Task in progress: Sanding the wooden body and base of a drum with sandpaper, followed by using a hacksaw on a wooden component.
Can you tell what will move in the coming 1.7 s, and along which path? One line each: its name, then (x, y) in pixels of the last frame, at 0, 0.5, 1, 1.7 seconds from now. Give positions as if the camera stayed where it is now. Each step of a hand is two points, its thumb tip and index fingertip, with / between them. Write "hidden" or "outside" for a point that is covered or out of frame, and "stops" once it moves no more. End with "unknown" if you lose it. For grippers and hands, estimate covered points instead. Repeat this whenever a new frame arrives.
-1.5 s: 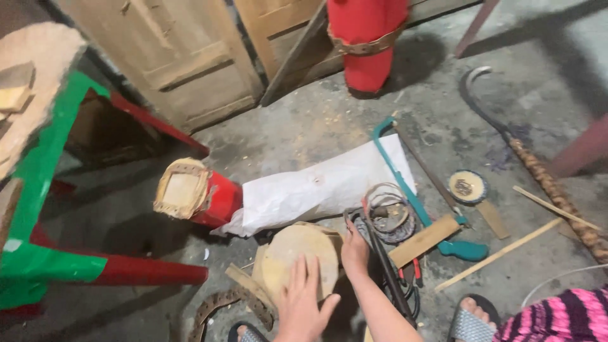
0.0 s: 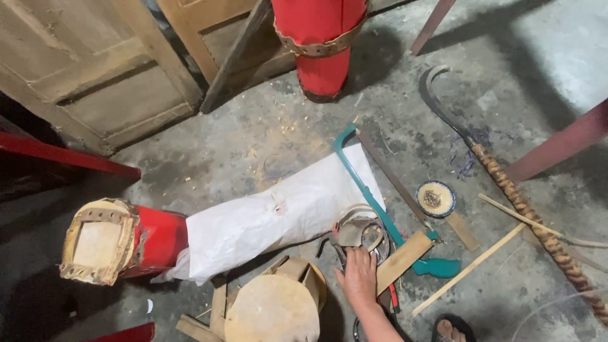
piece of sandpaper: (353, 234) (372, 230) (390, 219) hidden
coil of wire: (363, 234) (382, 241) (393, 230) outside
right hand: (335, 268)/(350, 250) (354, 262)/(363, 254) (357, 245)/(377, 227) (241, 223)/(207, 183)

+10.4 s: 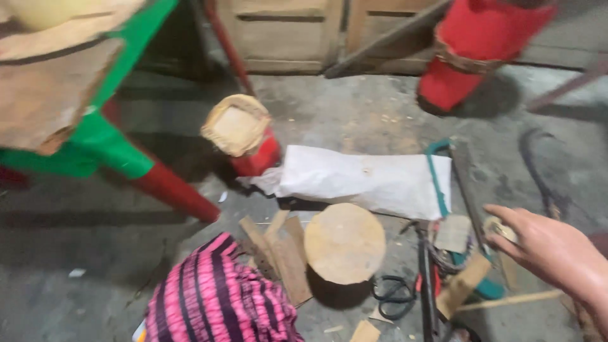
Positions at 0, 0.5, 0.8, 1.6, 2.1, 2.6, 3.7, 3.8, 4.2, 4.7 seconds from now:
slatted wooden drum body: (344, 245) (344, 245) (344, 245) (345, 247) (363, 230) (361, 236) (353, 234) stops
right hand: (488, 239)/(488, 209) (484, 243)/(484, 212) (458, 243)/(458, 215) (384, 239)/(383, 216) (386, 227)/(392, 207) (382, 230)/(385, 216) (352, 237)/(362, 207) (356, 234)/(362, 207) (374, 222)/(366, 207) (387, 218)/(382, 207)

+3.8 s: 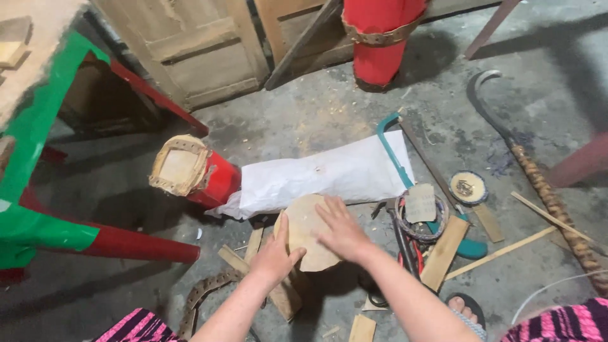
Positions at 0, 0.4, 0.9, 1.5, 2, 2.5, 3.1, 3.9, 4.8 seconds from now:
slatted wooden drum body: (310, 233) (311, 236) (311, 231) (309, 234) (309, 234) (309, 234) (309, 234) (309, 234) (281, 252)
piece of sandpaper: (420, 203) (420, 203) (420, 203) (420, 203) (416, 199) (422, 198) (428, 203) (375, 197) (297, 199)
coil of wire: (421, 215) (421, 215) (421, 215) (421, 215) (421, 215) (443, 219) (435, 213) (426, 218) (426, 218)
left hand: (305, 248)/(285, 214) (320, 269)/(307, 226) (320, 297)/(325, 249) (200, 250)/(177, 259) (192, 318)/(170, 327) (191, 311)/(204, 274) (194, 318)/(208, 276) (213, 288)/(224, 256) (247, 246)/(242, 246)
right hand: (312, 232)/(316, 203) (325, 216)/(320, 202) (339, 208)/(337, 197) (397, 227)/(388, 239) (421, 201)/(431, 189) (401, 204)/(411, 205) (426, 208)/(432, 213) (391, 188)/(398, 173) (305, 211)/(295, 207)

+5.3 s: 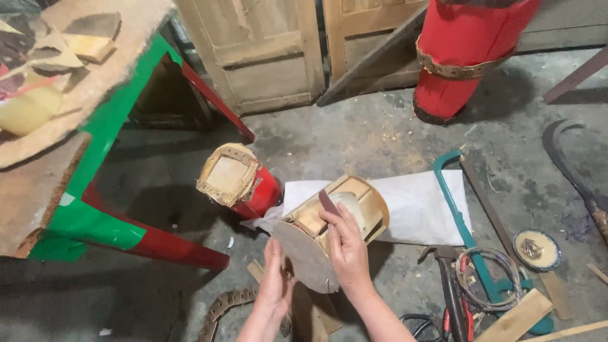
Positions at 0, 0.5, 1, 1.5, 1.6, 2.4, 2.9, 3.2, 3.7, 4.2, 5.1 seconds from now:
slatted wooden drum body: (331, 228) (331, 231) (343, 230) (344, 221) (342, 223) (341, 243) (340, 234) (337, 219) (336, 223) (324, 226) (331, 228)
piece of sandpaper: (340, 204) (343, 216) (365, 219) (371, 206) (380, 214) (446, 199) (398, 212) (400, 213) (399, 208) (371, 219) (347, 215)
left hand: (276, 242)/(270, 237) (301, 243)/(269, 236) (353, 268)/(304, 209) (328, 263)/(305, 198) (330, 262)/(305, 198) (325, 296)/(318, 225) (337, 285)/(313, 211) (343, 268)/(326, 211) (331, 270)/(324, 230) (309, 268)/(300, 232) (316, 280)/(315, 246)
right hand: (332, 230)/(319, 216) (341, 234)/(364, 203) (352, 233)/(348, 217) (370, 230)/(357, 216) (372, 232)/(367, 213) (456, 206)/(459, 191) (405, 221)/(397, 214) (408, 220)/(406, 209) (395, 224)/(395, 210) (357, 235)/(353, 212) (351, 233)/(338, 212)

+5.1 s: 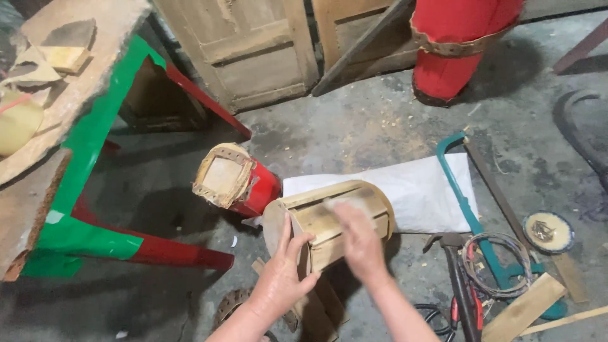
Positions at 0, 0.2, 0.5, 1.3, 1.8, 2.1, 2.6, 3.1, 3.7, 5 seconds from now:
slatted wooden drum body: (330, 223) (334, 227) (342, 240) (335, 226) (327, 226) (331, 227) (327, 231) (333, 241) (338, 242) (333, 225)
piece of sandpaper: (346, 209) (425, 194) (402, 210) (399, 206) (353, 209) (342, 218) (379, 202) (371, 209) (404, 207) (348, 213)
left hand: (318, 277)/(314, 243) (319, 282)/(320, 249) (336, 270)/(313, 221) (331, 265)/(322, 215) (315, 263)/(305, 224) (316, 265)/(307, 226) (321, 269)/(311, 231) (325, 281)/(329, 248) (329, 276)/(304, 229) (315, 260)/(297, 221)
right hand: (351, 227)/(336, 207) (422, 205)/(418, 196) (408, 220)/(404, 211) (402, 214)/(400, 205) (351, 231)/(346, 209) (351, 233)/(339, 216) (380, 222)/(371, 201) (367, 229)/(354, 212) (412, 215)/(406, 208) (350, 231)/(337, 212)

